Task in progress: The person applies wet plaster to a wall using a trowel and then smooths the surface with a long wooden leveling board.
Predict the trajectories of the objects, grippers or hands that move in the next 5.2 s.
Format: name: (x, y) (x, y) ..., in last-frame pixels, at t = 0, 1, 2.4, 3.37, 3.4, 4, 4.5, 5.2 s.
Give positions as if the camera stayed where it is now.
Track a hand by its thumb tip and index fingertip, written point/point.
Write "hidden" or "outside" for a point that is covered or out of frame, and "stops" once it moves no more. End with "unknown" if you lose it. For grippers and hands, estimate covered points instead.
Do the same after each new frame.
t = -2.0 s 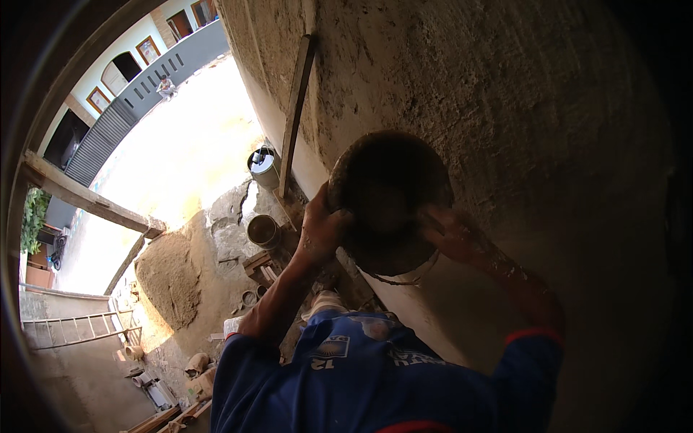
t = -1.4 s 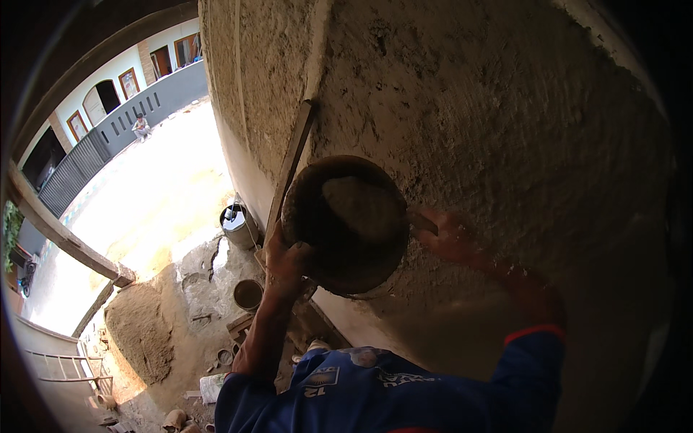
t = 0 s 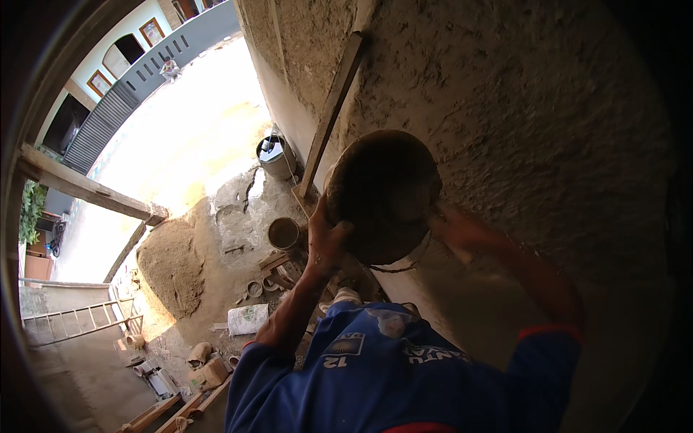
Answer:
mortar-caked plaster bucket: (383, 198) (378, 210) (363, 267) (328, 250) stops
wooden-handled trowel: (431, 214) (395, 199) (383, 287) (351, 245) (350, 247) (354, 241) (362, 255) (295, 236)
left hand: (348, 225)/(339, 187) (350, 234)/(342, 198) (347, 292)/(337, 278) (319, 278)/(309, 270) (319, 278)/(310, 269) (323, 274)/(315, 265) (326, 275)/(318, 266) (325, 269)/(319, 264)
right hand: (427, 224)/(431, 204) (417, 213)/(400, 192) (387, 287)/(386, 281) (361, 252)/(355, 245) (360, 253)/(352, 245) (361, 247)/(354, 242) (367, 258)/(358, 254) (291, 235)/(296, 235)

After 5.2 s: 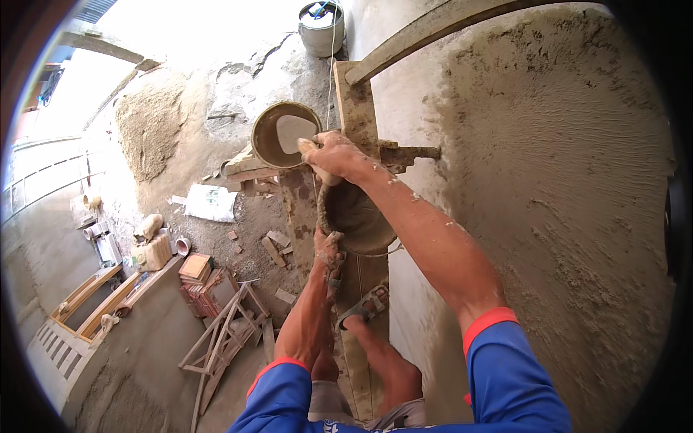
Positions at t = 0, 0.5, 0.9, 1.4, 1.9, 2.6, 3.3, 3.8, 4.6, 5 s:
mortar-caked plaster bucket: (357, 213) (339, 210) stops
wooden-handled trowel: (310, 152) (291, 145) stops
long wooden leveling board: (455, 18) (455, 18) outside (645, 333) (484, 386) (417, 294) (425, 256) (442, 235) (479, 239) (524, 217)
left hand: (338, 234)/(329, 218) (323, 236)/(307, 223) (294, 268)/(274, 257) (459, 263)/(446, 244) (484, 349)/(488, 340) (425, 267)/(419, 265) (439, 244)/(432, 241) (460, 226)/(452, 219) (507, 208)/(496, 202) (557, 145)/(544, 144)
right hand: (304, 157)/(315, 159) outside/(561, 20) outside/(550, 2) (624, 368)/(622, 362) outside (439, 372)/(436, 364) (439, 334)/(436, 328) (450, 329)/(449, 321) (484, 350)/(483, 339) (520, 343)/(520, 329)

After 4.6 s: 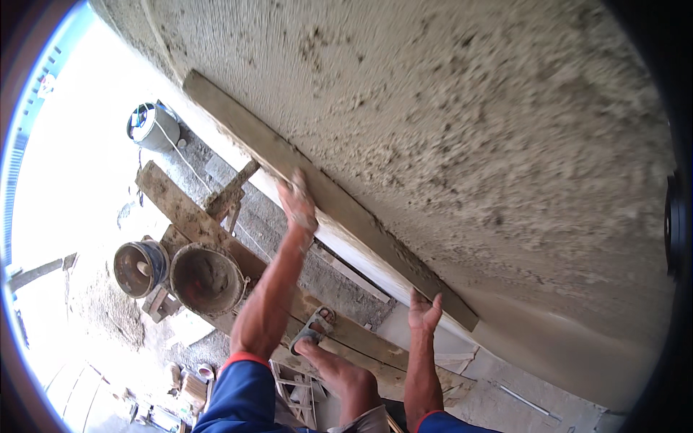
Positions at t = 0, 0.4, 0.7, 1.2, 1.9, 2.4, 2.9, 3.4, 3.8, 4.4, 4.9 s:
long wooden leveling board: (334, 202) (315, 155) (320, 149) (382, 175) (560, 19) hidden outside outside outside outside hidden
left hand: (295, 168)/(293, 169) (229, 84)/(238, 91) (221, 55)/(229, 73) (290, 78)/(288, 100) unknown
right hand: (440, 292)/(431, 282) (447, 276)/(436, 260) (454, 279)/(441, 262) (508, 314)/(502, 299) (607, 312)/(594, 283) (612, 392)/(616, 364) (503, 428)/(497, 418) outside/(256, 421) (175, 386)/(167, 384) (365, 307)/(361, 287) (412, 361)/(403, 353)

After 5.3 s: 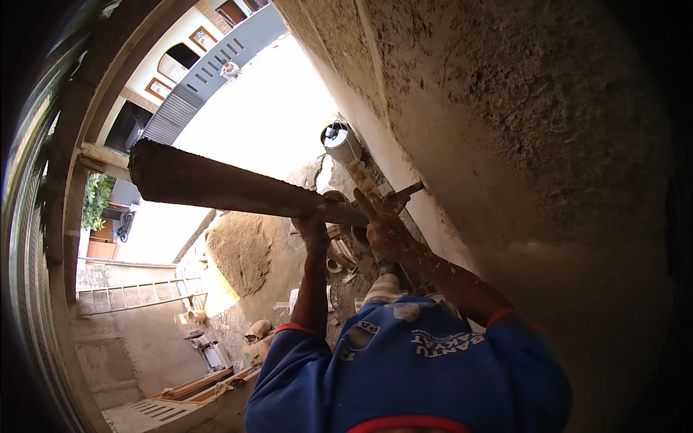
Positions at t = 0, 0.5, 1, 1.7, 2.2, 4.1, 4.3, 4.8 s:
long wooden leveling board: (276, 198) (256, 205) (255, 221) (365, 202) (407, 226) (446, 179) (448, 178) (466, 178)
left hand: (320, 208)/(313, 199) (314, 217)/(309, 208) (298, 223)/(296, 218) (385, 221)/(386, 206) (417, 235)/(421, 226) (407, 118)/(413, 119) (402, 109)/(406, 110) (405, 102)/(412, 106)
right hand: (371, 228)/(362, 194) (329, 236)/(324, 213) (396, 229)/(396, 225) (475, 325)/(479, 323) (477, 336)/(484, 339) (484, 238)/(484, 239) (482, 230)/(484, 230) (517, 245)/(517, 248)

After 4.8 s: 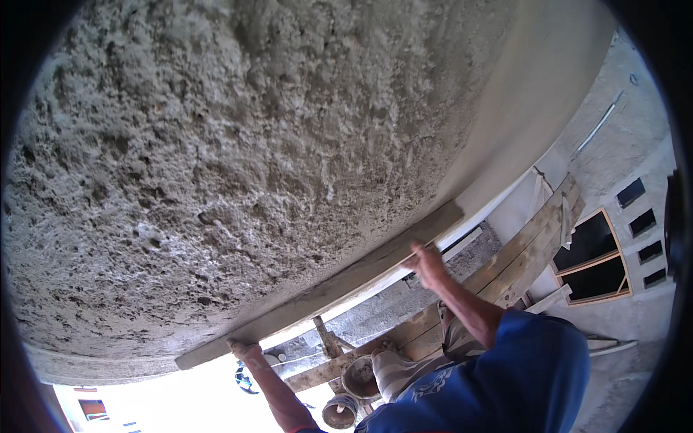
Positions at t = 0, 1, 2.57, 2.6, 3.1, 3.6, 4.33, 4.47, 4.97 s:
long wooden leveling board: (325, 294) (277, 296) (294, 239) (293, 237) (257, 204) (302, 266) (364, 423) outside outside
left hand: (226, 337)/(232, 329) (170, 352)/(171, 342) (145, 323)/(147, 309) (143, 324)/(145, 309) (132, 309)/(139, 284) (157, 381)/(146, 346) outside outside unknown
right hand: (413, 243)/(414, 239) (383, 237)/(383, 234) (482, 132)/(467, 135) (488, 125)/(470, 127) (543, 65)/(522, 66) (581, 99)/(560, 96) (448, 296)/(438, 300) (425, 318)/(414, 322) (374, 386)/(374, 395)

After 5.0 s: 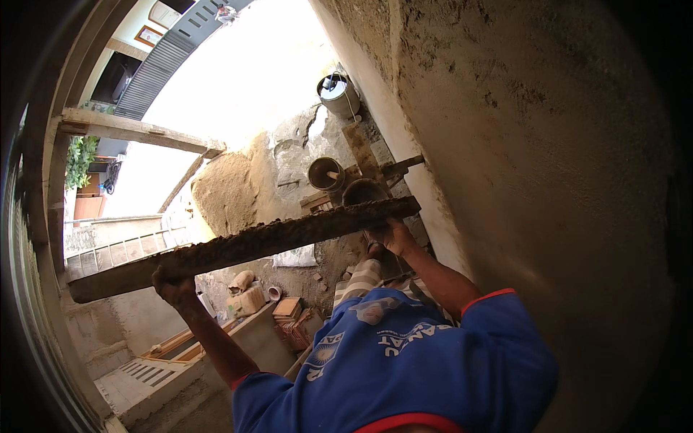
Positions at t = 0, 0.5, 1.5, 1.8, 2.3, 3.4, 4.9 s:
long wooden leveling board: (260, 242) (263, 218) (263, 210) (273, 220) (352, 232) (494, 179) (592, 166)
left hand: (160, 271)/(161, 261) (294, 216)/(283, 210) (302, 218)/(292, 208) (300, 230)/(290, 213) (355, 240)/(356, 219) (428, 83)/(423, 63) outside/(474, 1)
right hand: (387, 216)/(375, 214) (433, 231)/(434, 228) (473, 276)/(473, 272) (477, 292)/(477, 287) (463, 335)/(459, 334) (525, 317)/(528, 315) (592, 359)/(612, 359)

